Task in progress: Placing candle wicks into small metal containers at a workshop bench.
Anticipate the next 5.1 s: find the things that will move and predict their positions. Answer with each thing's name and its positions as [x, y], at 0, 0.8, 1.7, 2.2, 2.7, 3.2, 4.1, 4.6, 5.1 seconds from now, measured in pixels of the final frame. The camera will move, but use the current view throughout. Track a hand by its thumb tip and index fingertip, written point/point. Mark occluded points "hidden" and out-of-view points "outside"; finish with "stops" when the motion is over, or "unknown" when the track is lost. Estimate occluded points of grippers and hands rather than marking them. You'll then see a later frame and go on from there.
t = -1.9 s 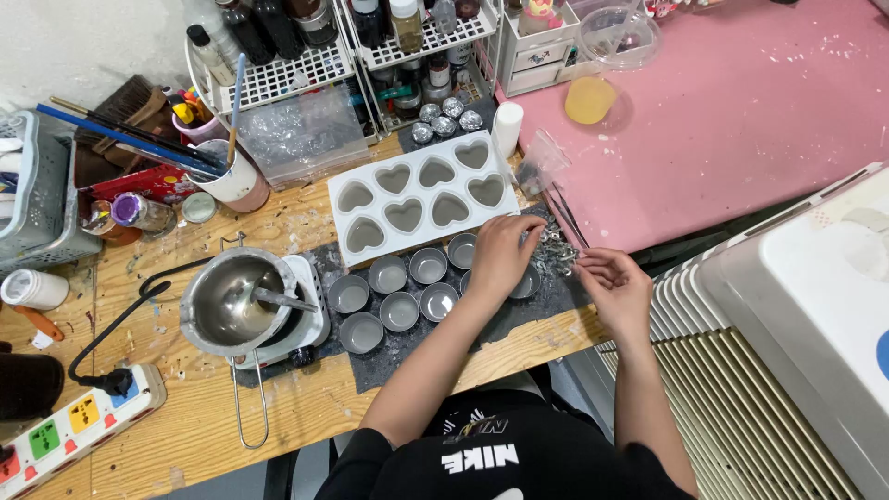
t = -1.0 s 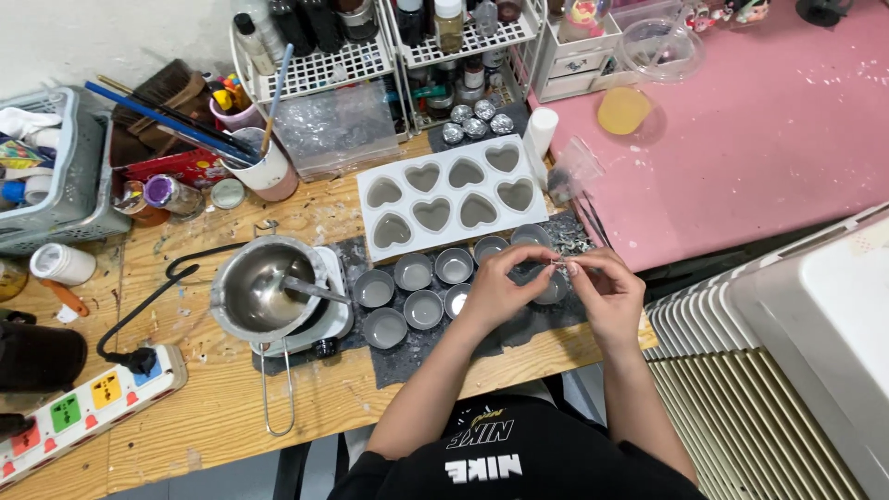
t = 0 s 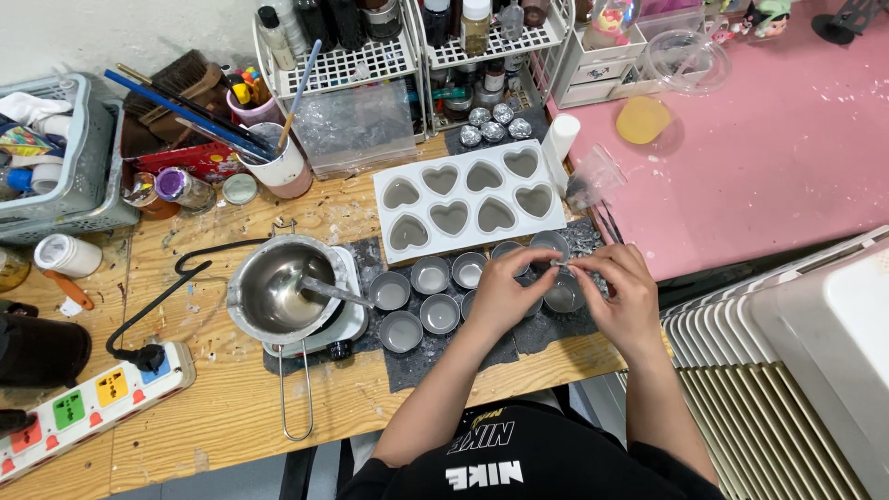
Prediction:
short candle wick with metal tab: [563, 262] [583, 279] [474, 268] hidden hidden hidden hidden hidden hidden
left hand: [556, 273]/[558, 255] [577, 288]/[576, 277] [450, 276]/[451, 259] [457, 289]/[454, 257] [456, 290]/[455, 257] [456, 290]/[455, 259] [458, 288]/[457, 268] stops
right hand: [572, 273]/[575, 262] [592, 286]/[594, 275] [490, 266]/[490, 257] [473, 273]/[470, 266] stops

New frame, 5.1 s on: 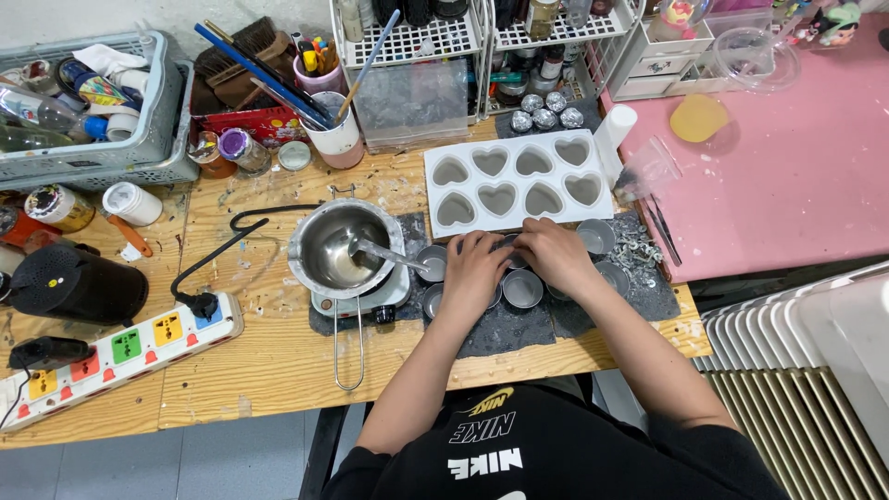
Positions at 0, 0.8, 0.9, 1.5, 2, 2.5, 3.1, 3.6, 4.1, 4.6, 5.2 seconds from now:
short candle wick with metal tab: hidden hidden hidden [650, 276] [612, 294] [585, 300] [558, 295] [521, 288] stops
left hand: [507, 265]/[509, 250] [505, 269]/[513, 249] [505, 269]/[515, 248] [589, 297]/[596, 282] [604, 306]/[604, 288] [574, 311]/[579, 292] [531, 308]/[528, 285] [518, 314]/[508, 284] [516, 313]/[508, 285] [517, 312]/[509, 285] [521, 313]/[518, 290]
right hand: [518, 255]/[520, 247] [642, 237]/[643, 225] [674, 242]/[673, 232] [650, 281]/[654, 275] [612, 303]/[616, 297] [595, 306]/[598, 293] [573, 305]/[573, 291] [535, 295]/[530, 286] stops

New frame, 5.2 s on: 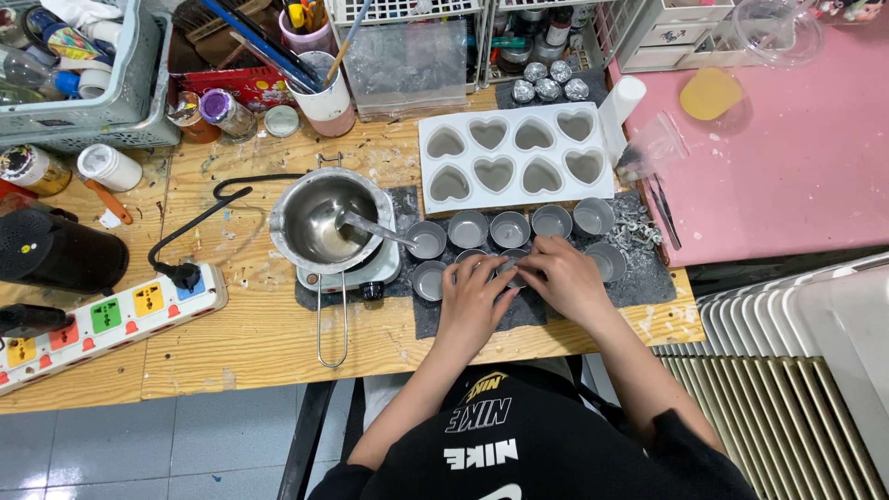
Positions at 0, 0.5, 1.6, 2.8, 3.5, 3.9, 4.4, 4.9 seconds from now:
short candle wick with metal tab: hidden hidden [637, 261] [570, 285] [576, 289] [583, 281] [565, 262] [560, 260]
left hand: [516, 294]/[513, 271] [522, 298]/[520, 271] [526, 298]/[523, 272] [565, 298]/[565, 277] [566, 303]/[567, 286] [569, 298]/[564, 270] [567, 287]/[551, 247] [563, 283]/[554, 253]
right hand: [523, 275]/[522, 266] [548, 278]/[545, 264] [637, 270]/[645, 257] [580, 296]/[580, 282] [587, 297]/[584, 285] [596, 288]/[596, 274] [568, 269]/[572, 260] [567, 270]/[566, 259]

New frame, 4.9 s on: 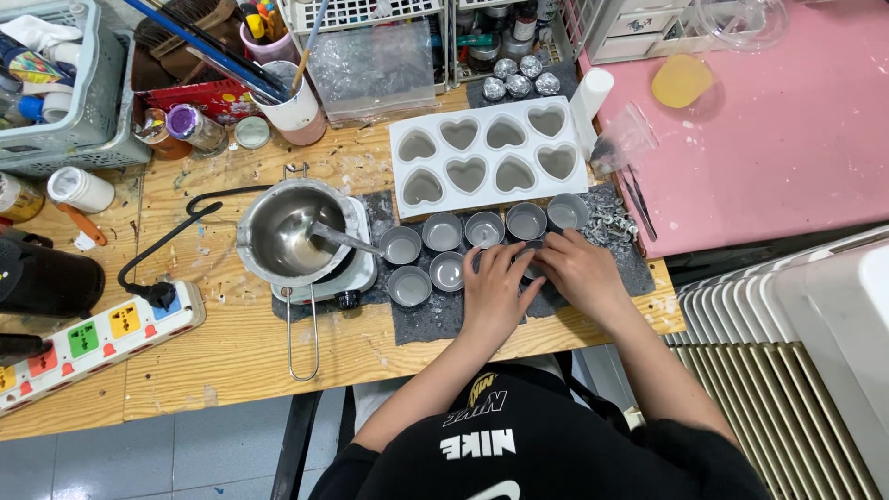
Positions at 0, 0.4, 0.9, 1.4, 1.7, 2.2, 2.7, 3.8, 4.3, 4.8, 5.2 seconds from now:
short candle wick with metal tab: hidden hidden hidden hidden hidden hidden hidden [616, 251] [594, 267] [591, 267] [596, 251]
left hand: [539, 282]/[529, 253] [539, 283]/[527, 256] [539, 282]/[528, 257] [541, 283]/[531, 258] [540, 283]/[535, 260] [540, 282]/[533, 257] [555, 285]/[550, 253] [587, 266]/[591, 238] [583, 270]/[590, 255] [585, 273]/[589, 260] [592, 283]/[578, 241]
right hand: [542, 269]/[541, 258] [540, 265]/[542, 258] [540, 265]/[542, 258] [556, 263]/[554, 249] [633, 242]/[636, 226] [575, 282]/[599, 247] [577, 284]/[605, 244] [619, 253]/[625, 247] [607, 273]/[613, 259] [599, 272]/[603, 259] [618, 256]/[617, 244]

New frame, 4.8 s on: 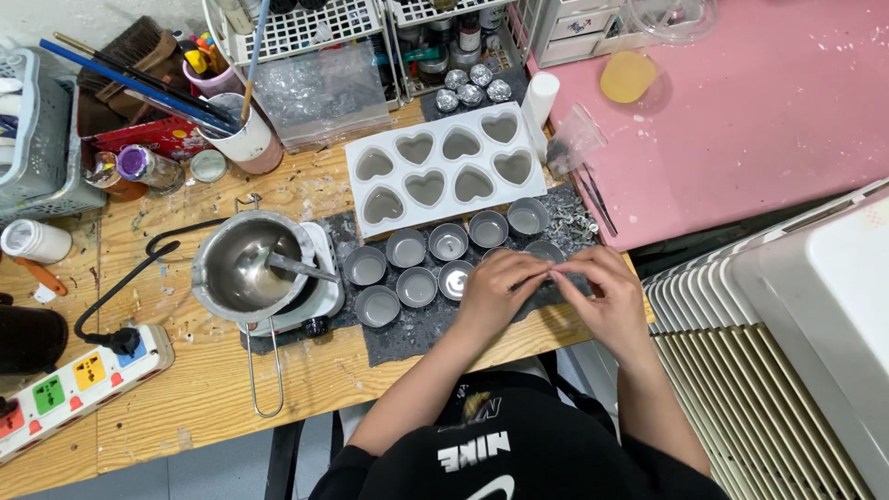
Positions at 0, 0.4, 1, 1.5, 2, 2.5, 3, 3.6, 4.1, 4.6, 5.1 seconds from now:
left hand: [546, 279]/[548, 265] [555, 287]/[538, 247] [549, 282]/[537, 241] [546, 286]/[539, 246] [544, 285]/[539, 249] [545, 286]/[537, 251] [545, 286]/[537, 252] [546, 285]/[536, 257] stops
right hand: [557, 277]/[559, 264] [575, 259]/[573, 247] [553, 263]/[556, 253] [544, 268]/[546, 259] [546, 273]/[542, 261] [548, 272]/[540, 260] [550, 272]/[543, 262] [589, 239]/[587, 232] [580, 247]/[580, 232] [560, 238]/[558, 227] [554, 236]/[558, 230]

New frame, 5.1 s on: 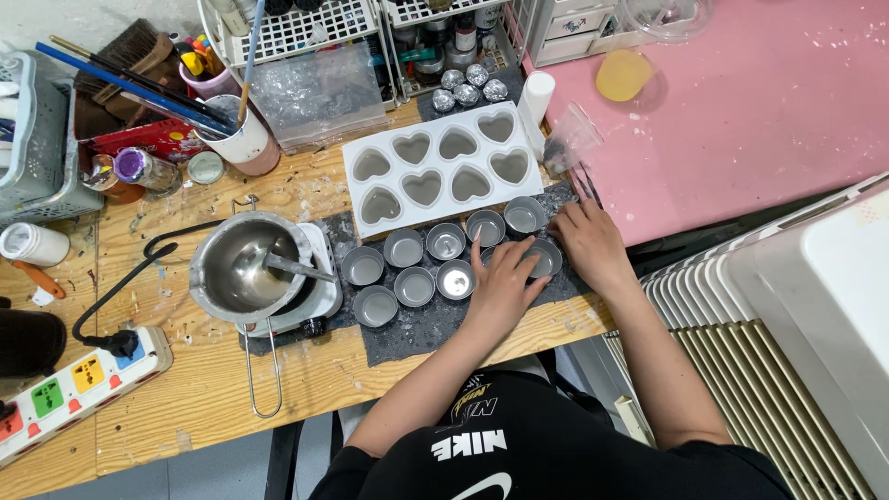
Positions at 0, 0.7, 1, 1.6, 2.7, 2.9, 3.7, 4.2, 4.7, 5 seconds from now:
short candle wick with metal tab: hidden [575, 216] [581, 240] [610, 254] [588, 232] [586, 234] [577, 237] [576, 237] [559, 233] [553, 226]
left hand: [547, 282]/[535, 259] [547, 281]/[536, 251] [562, 273]/[548, 235] [593, 270]/[584, 263] [583, 247]/[583, 243] [574, 239]/[575, 238] [569, 244]/[572, 229] [568, 247]/[571, 232] [547, 242]/[551, 227] [536, 236]/[538, 211]
right hand: [553, 234]/[557, 228] [576, 221]/[579, 214] [594, 236]/[590, 233] [614, 255]/[612, 250] [591, 249]/[593, 242] [602, 250]/[608, 247] [585, 242]/[586, 231] [584, 240]/[587, 232] [570, 237]/[572, 228] [568, 230]/[569, 222]

